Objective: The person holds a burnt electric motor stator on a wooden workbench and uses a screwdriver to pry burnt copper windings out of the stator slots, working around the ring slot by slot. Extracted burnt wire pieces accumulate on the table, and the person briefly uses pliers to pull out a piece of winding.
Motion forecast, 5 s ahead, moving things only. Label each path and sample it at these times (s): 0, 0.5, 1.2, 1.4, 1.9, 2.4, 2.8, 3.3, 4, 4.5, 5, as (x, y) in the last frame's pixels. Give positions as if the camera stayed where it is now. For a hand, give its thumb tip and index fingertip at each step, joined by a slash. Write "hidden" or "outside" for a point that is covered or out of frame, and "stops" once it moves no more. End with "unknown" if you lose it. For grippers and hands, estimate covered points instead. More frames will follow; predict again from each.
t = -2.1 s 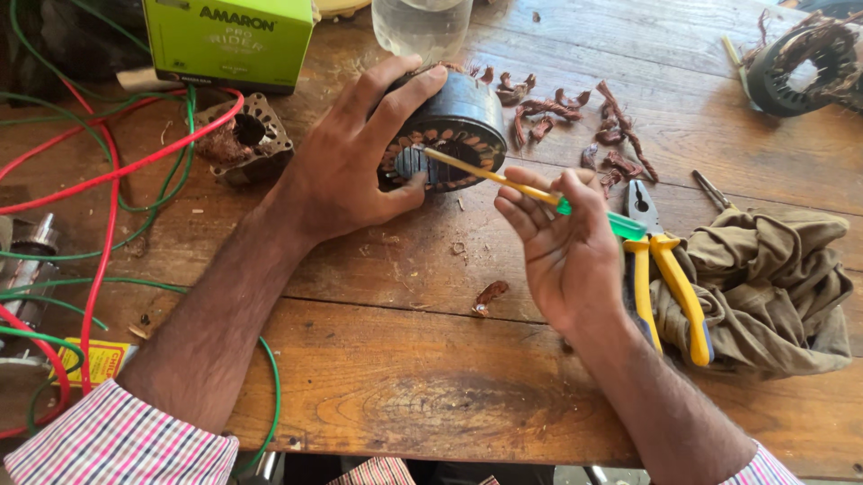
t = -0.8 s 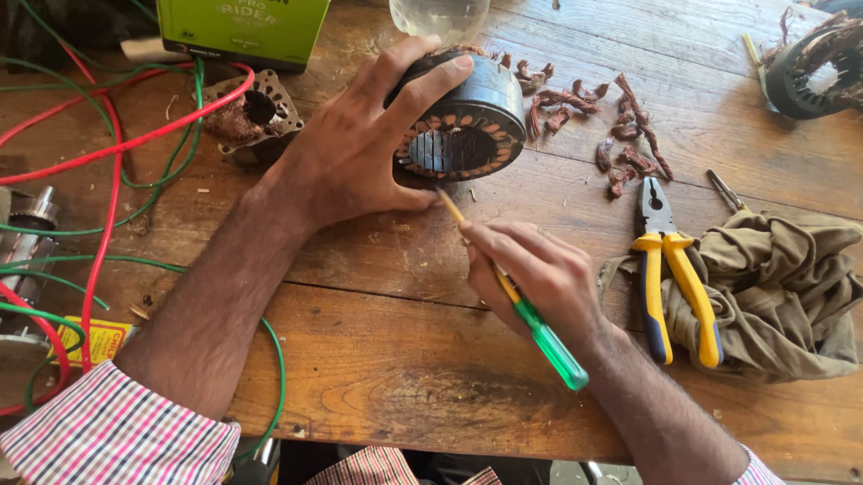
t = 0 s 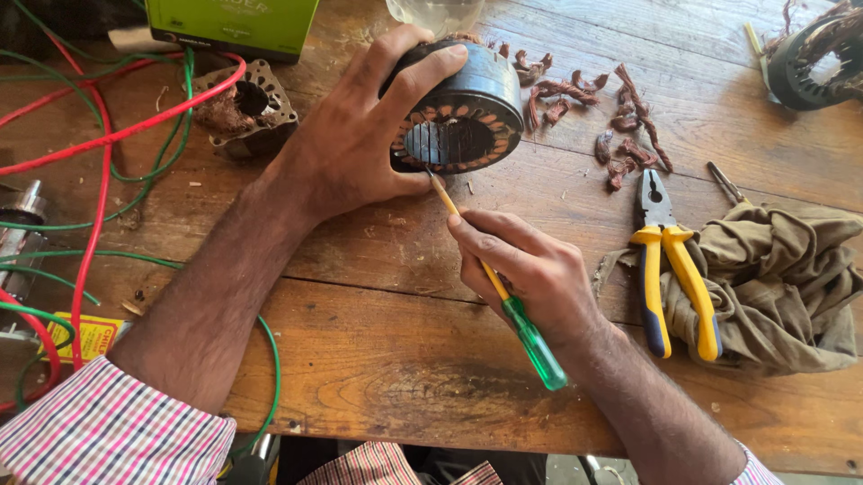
screwdriver with green handle and yellow shaft: (496, 282) (477, 288) (485, 277) (481, 275) (498, 268) (522, 253) (506, 265) (533, 262) (546, 279) (539, 277) (547, 274)
left hand: (426, 184)/(455, 54) (427, 183)/(446, 58) (429, 176)/(449, 51) (435, 174)/(449, 52) (427, 175)/(452, 47) (427, 174)/(450, 49) (431, 172)/(454, 52) (450, 175)/(478, 58) (466, 182)/(487, 70) (456, 160)/(473, 60) (441, 194)/(448, 148)
right hand: (465, 262)/(449, 222) (465, 277)/(443, 229) (466, 260)/(448, 220) (463, 257)/(449, 215) (468, 229)/(457, 208) (486, 210)/(469, 202) (473, 222)/(462, 200) (511, 233)/(506, 213) (518, 247)/(514, 225) (511, 234)/(506, 215) (521, 225)/(514, 204)

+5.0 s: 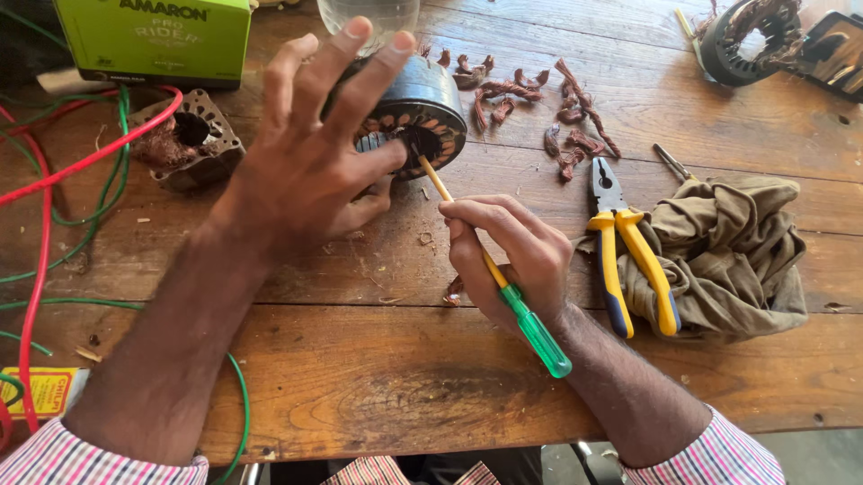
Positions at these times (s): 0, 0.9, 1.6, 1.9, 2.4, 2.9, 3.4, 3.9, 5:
screwdriver with green handle and yellow shaft: (489, 264) (474, 261) (502, 264) (500, 265) (500, 274) (494, 270) (493, 272) (469, 257) (474, 263)
left hand: (390, 199)/(388, 154) (369, 174)/(351, 162) (362, 186)/(364, 166) (372, 184)/(370, 153) (386, 181)/(374, 168) (384, 156)/(381, 128) (393, 143)/(374, 149) (406, 137)/(411, 124) (388, 187)/(385, 153)
right hand: (461, 220)/(450, 201) (454, 230)/(445, 211) (476, 227)/(471, 209) (475, 232)/(470, 211) (472, 238)/(466, 222) (469, 237)/(463, 220) (462, 237)/(456, 215) (442, 240)/(435, 207) (444, 240)/(433, 223)

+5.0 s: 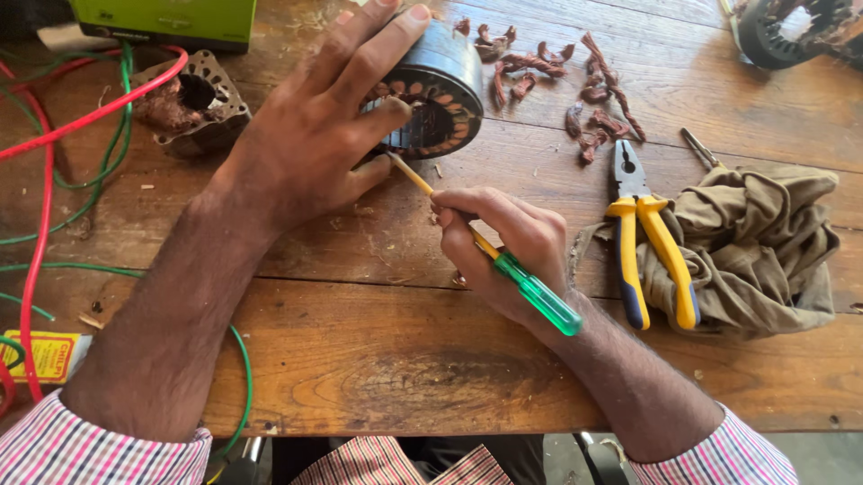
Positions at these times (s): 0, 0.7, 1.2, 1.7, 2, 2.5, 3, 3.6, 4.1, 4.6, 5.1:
screwdriver with green handle and yellow shaft: (483, 242) (465, 246) (454, 262) (461, 261) (466, 255) (470, 250) (466, 249) (455, 256) (461, 247) stops
left hand: (393, 158)/(391, 120) (385, 148)/(370, 121) (396, 155)/(369, 132) (390, 160)/(385, 121) (399, 152)/(380, 127) (390, 152)/(377, 127) (385, 152)/(373, 124) (379, 156)/(361, 129) (381, 150)/(366, 123) (377, 146)/(365, 126) (374, 161)/(367, 127)
right hand: (451, 216)/(440, 197) (435, 216)/(428, 194) (431, 239)/(417, 212) (435, 233)/(423, 209) (436, 228)/(427, 202) (438, 224)/(430, 200) (435, 223)/(427, 201) (425, 227)/(414, 204) (433, 220)/(422, 200) (436, 212)/(427, 195) (434, 207)/(427, 188)

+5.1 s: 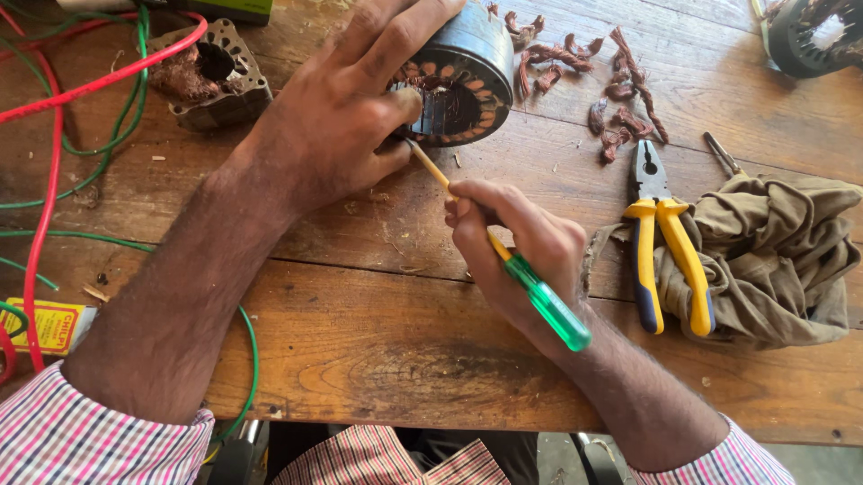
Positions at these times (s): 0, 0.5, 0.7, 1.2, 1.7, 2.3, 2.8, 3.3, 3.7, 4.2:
screwdriver with green handle and yellow shaft: (496, 244) (489, 249) (485, 256) (482, 254) (487, 256) (481, 236) (477, 230) (471, 224) (504, 224) (508, 226)
left hand: (400, 149)/(397, 112) (411, 152)/(400, 116) (414, 147)/(398, 122) (407, 141)/(394, 111) (406, 146)/(393, 122) (411, 138)/(395, 104) (409, 136)/(392, 106) (400, 125)/(387, 99) (404, 125)/(398, 99) (410, 123)/(403, 101)
right hand: (464, 201)/(458, 181) (459, 211)/(451, 186) (460, 223)/(453, 195) (455, 220)/(444, 197) (456, 221)/(446, 198) (457, 208)/(443, 186) (450, 199)/(441, 177) (447, 192)/(438, 170) (483, 185)/(475, 169) (486, 185)/(477, 169)

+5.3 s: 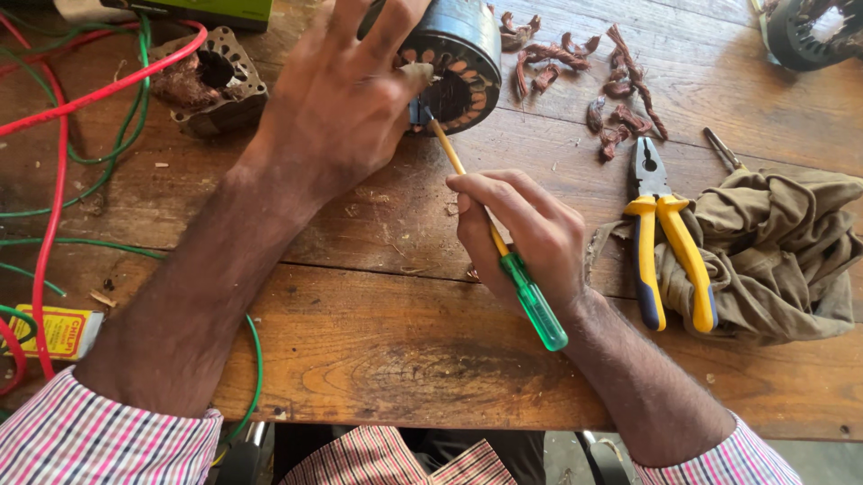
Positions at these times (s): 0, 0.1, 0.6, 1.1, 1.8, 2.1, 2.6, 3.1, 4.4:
screwdriver with green handle and yellow shaft: (494, 232) (492, 235) (491, 236) (500, 238) (483, 225) (476, 224) (494, 223) (475, 238) (495, 233)
left hand: (423, 95)/(416, 73) (425, 86)/(414, 69) (416, 86)/(403, 80) (414, 84)/(411, 72) (400, 116)/(405, 81) (396, 113)/(392, 85) (408, 114)/(403, 87) (401, 123)/(397, 84) (399, 125)/(389, 109)
right hand: (470, 197)/(457, 177) (466, 200)/(454, 181) (465, 201)/(452, 182) (473, 201)/(461, 182) (457, 192)/(445, 171) (452, 194)/(438, 171) (464, 179)/(451, 155) (445, 211)/(436, 178) (466, 191)/(459, 175)

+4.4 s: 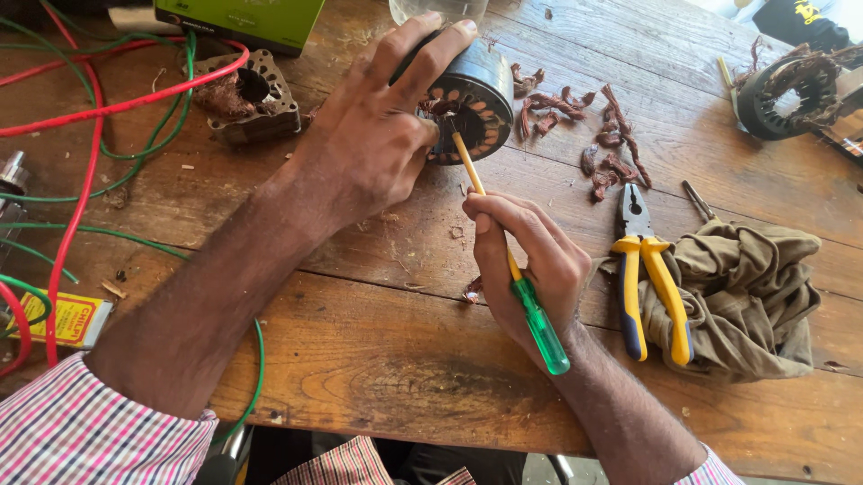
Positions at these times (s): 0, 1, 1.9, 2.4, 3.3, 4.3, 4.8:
screwdriver with green handle and yellow shaft: (507, 251) (507, 250) (508, 231) (505, 235) (504, 247) (524, 249) (495, 253)
left hand: (422, 151)/(416, 137) (432, 152)/(417, 123) (431, 129)/(405, 111) (431, 112)/(412, 107) (413, 164)/(432, 110) (429, 170)/(445, 107) (415, 149)/(427, 105)
right hand: (483, 212)/(479, 198) (483, 210)/(479, 195) (491, 205)/(491, 183) (489, 212)/(486, 189) (484, 216)/(486, 194) (503, 215)/(504, 194) (469, 226)/(467, 208)

